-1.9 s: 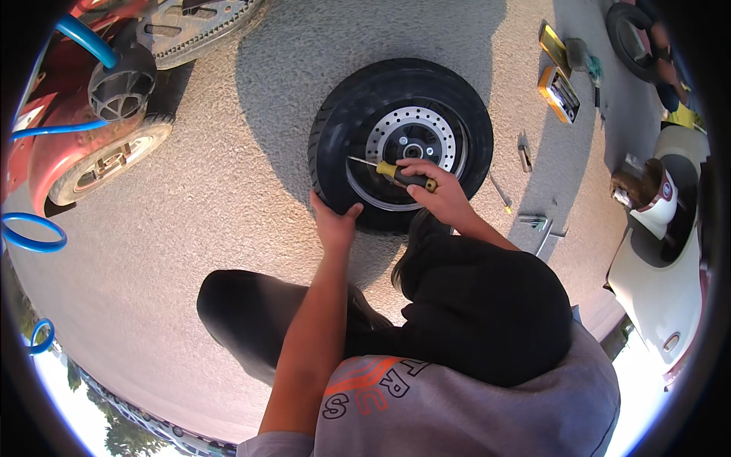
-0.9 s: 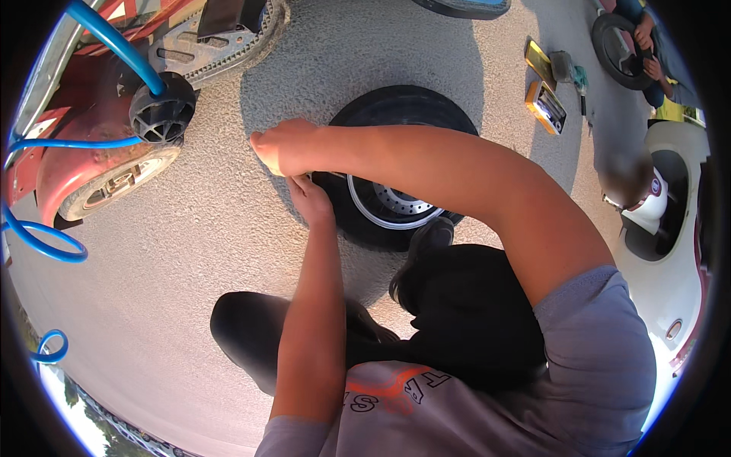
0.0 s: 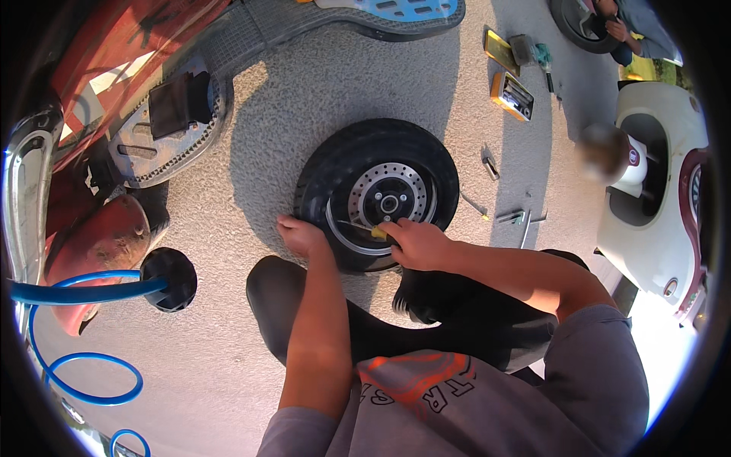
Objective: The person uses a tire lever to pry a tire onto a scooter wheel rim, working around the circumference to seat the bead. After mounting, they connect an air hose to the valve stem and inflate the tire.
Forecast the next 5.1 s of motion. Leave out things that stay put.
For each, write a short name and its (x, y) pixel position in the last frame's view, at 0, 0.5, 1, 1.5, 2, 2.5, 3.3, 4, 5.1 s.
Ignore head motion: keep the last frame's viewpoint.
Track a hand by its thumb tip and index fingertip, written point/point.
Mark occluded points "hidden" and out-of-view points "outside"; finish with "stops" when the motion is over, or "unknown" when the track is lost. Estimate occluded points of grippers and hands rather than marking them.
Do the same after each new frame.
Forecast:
yellow and black screwdriver: (378, 232) (376, 208) (368, 206) (303, 140) (311, 150) (317, 158) (389, 211) (380, 200) (343, 100)
left hand: (278, 216)/(283, 216) (279, 213)/(282, 215) (279, 212)/(285, 216) (281, 213)/(287, 215) (280, 214)/(287, 216) (284, 157)/(283, 161) stops
right hand: (395, 248)/(387, 229) (381, 223)/(378, 200) (373, 218)/(379, 206) (275, 146)/(300, 158) (250, 138)/(271, 141) (268, 123)/(286, 123) (394, 231)/(397, 208) (382, 216)/(384, 192) (319, 94)/(335, 107)

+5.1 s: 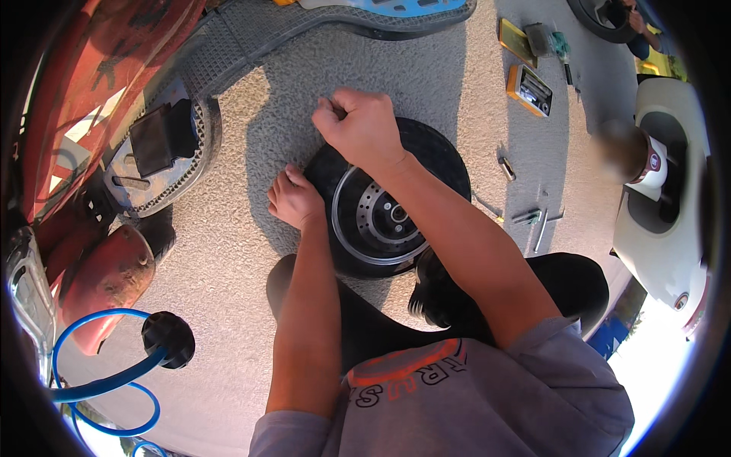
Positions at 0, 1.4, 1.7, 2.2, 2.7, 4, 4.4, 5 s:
yellow and black screwdriver: (340, 112) (317, 210) (315, 211) (272, 222) (295, 202) (386, 231) (381, 227) (359, 236)
left hand: (291, 166)/(289, 173) (296, 212)/(298, 215) (291, 211)/(297, 213) (297, 217)/(299, 222) (291, 221)/(302, 226) (296, 217)/(303, 222) stops
right hand: (313, 106)/(333, 120) (271, 216)/(282, 180) (270, 214)/(282, 182) (269, 242)/(275, 213) (300, 224)/(306, 199) (393, 251)/(393, 227) (388, 244)/(387, 221) (358, 234)/(368, 238)

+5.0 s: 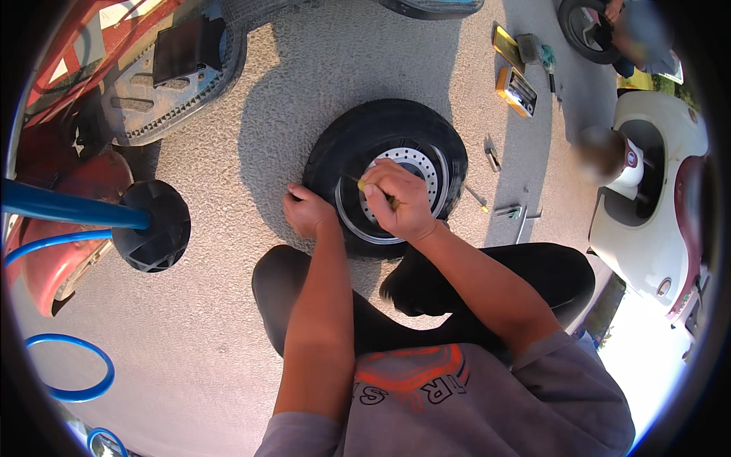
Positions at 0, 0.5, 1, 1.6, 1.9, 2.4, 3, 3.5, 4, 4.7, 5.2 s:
yellow and black screwdriver: (367, 187) hidden hidden hidden hidden (386, 213) (379, 195) (378, 186) (391, 164) hidden hidden
left hand: (290, 183)/(292, 192) (289, 186)/(292, 193) (307, 203)/(298, 209) (290, 153)/(288, 163) (286, 149)/(286, 162) (286, 149)/(284, 160) (289, 145)/(288, 153) (289, 143)/(290, 155) (290, 143)/(290, 156) (296, 140)/(295, 151) (301, 143)/(293, 152)
right hand: (365, 185)/(375, 190) (246, 143)/(259, 142) (244, 119)/(258, 119) (241, 132)/(251, 132) (311, 168)/(314, 168) (391, 231)/(393, 208) (377, 209)/(386, 194) (382, 208)/(388, 192) (367, 142)/(387, 173) (259, 84)/(272, 84) (249, 94)/(267, 91)

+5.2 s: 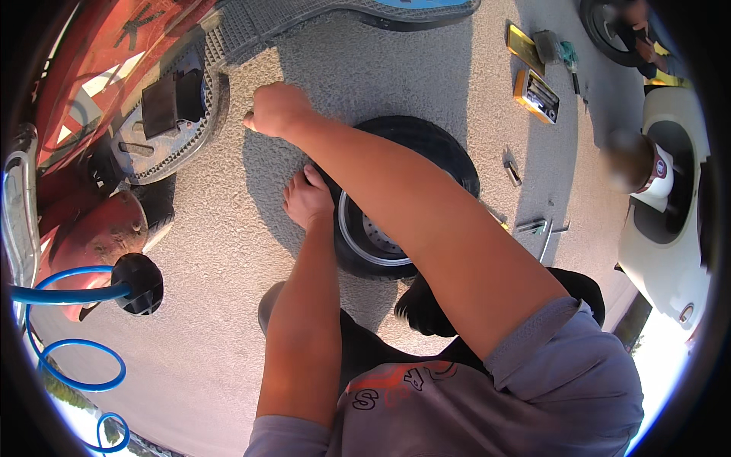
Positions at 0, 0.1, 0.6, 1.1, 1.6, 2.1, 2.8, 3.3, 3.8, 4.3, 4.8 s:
yellow and black screwdriver: hidden hidden (270, 167) (264, 221) (343, 253) (396, 253) (365, 239) (374, 233) (350, 230) hidden hidden
scooter wheel with black tire and brake disc: (396, 198) (396, 197) (392, 186) (394, 180) (396, 194) stops
left hand: (308, 166)/(303, 174) (307, 164)/(304, 172) (322, 173)/(301, 173) (319, 190)/(308, 191) (302, 210)/(308, 215) (306, 210)/(309, 217) (302, 204)/(302, 209) (302, 199)/(304, 206) (305, 203)/(310, 209) (308, 200)/(308, 207) (324, 208)/(311, 210)
right hand: (248, 125)/(266, 119) (252, 120)/(270, 112) (253, 171)/(267, 153) (260, 234)/(261, 212) (337, 280)/(338, 271) (397, 270)/(410, 258) (360, 247)/(368, 249) (380, 249)/(388, 237) (344, 244)/(366, 254) (252, 222)/(267, 222) (233, 190)/(249, 184)

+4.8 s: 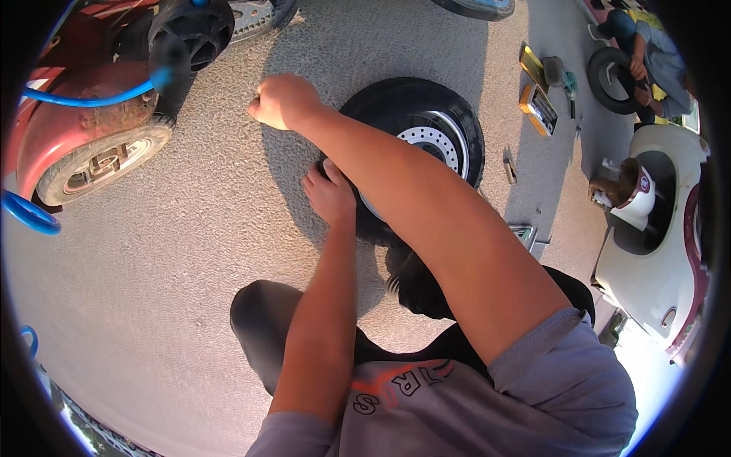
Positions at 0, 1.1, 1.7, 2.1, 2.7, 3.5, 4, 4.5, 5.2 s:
yellow and black screwdriver: hidden (277, 125) (363, 148) (363, 148) (363, 148) (382, 181) (379, 191) (371, 202) (346, 162)
left hand: (333, 160)/(315, 165) (333, 203)/(334, 210) (385, 215)/(361, 223) (382, 211)/(365, 229) (331, 156)/(321, 153) (321, 126)/(315, 139) (319, 122)/(311, 132) (326, 119)/(314, 121) (350, 141)/(327, 88)
right hand: (253, 109)/(268, 111) (262, 139)/(282, 130) (363, 191)/(332, 178) (367, 191)/(335, 180) (375, 210)/(383, 172) (389, 200)/(400, 178) (383, 213)/(388, 192) (372, 223)/(378, 211) (354, 176)/(345, 188)

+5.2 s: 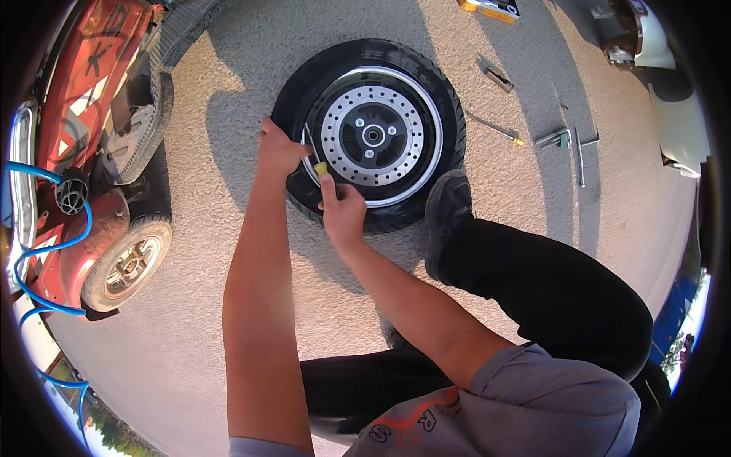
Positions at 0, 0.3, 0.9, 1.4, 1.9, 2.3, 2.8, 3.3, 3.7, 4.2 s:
yellow and black screwdriver: (321, 169) (321, 170) (333, 149) (309, 107) (268, 88) (239, 85) (236, 99) (235, 112) (260, 109) (260, 109)
left hand: (308, 149)/(263, 118) (306, 148)/(264, 121) (310, 144)/(267, 118) (314, 141)/(274, 123) (286, 136)/(281, 132) (272, 136)/(278, 144) (278, 132)/(280, 143) (294, 167)/(290, 183) (308, 170)/(293, 182) (327, 188)/(308, 202)
right hand: (322, 179)/(327, 194) (316, 181)/(323, 189) (329, 166)/(343, 143) (282, 92)/(299, 112) (248, 85)/(267, 97) (226, 87)/(239, 93) (208, 111)/(224, 110) (224, 133)/(244, 96) (341, 237)/(335, 209) (318, 244)/(324, 204)

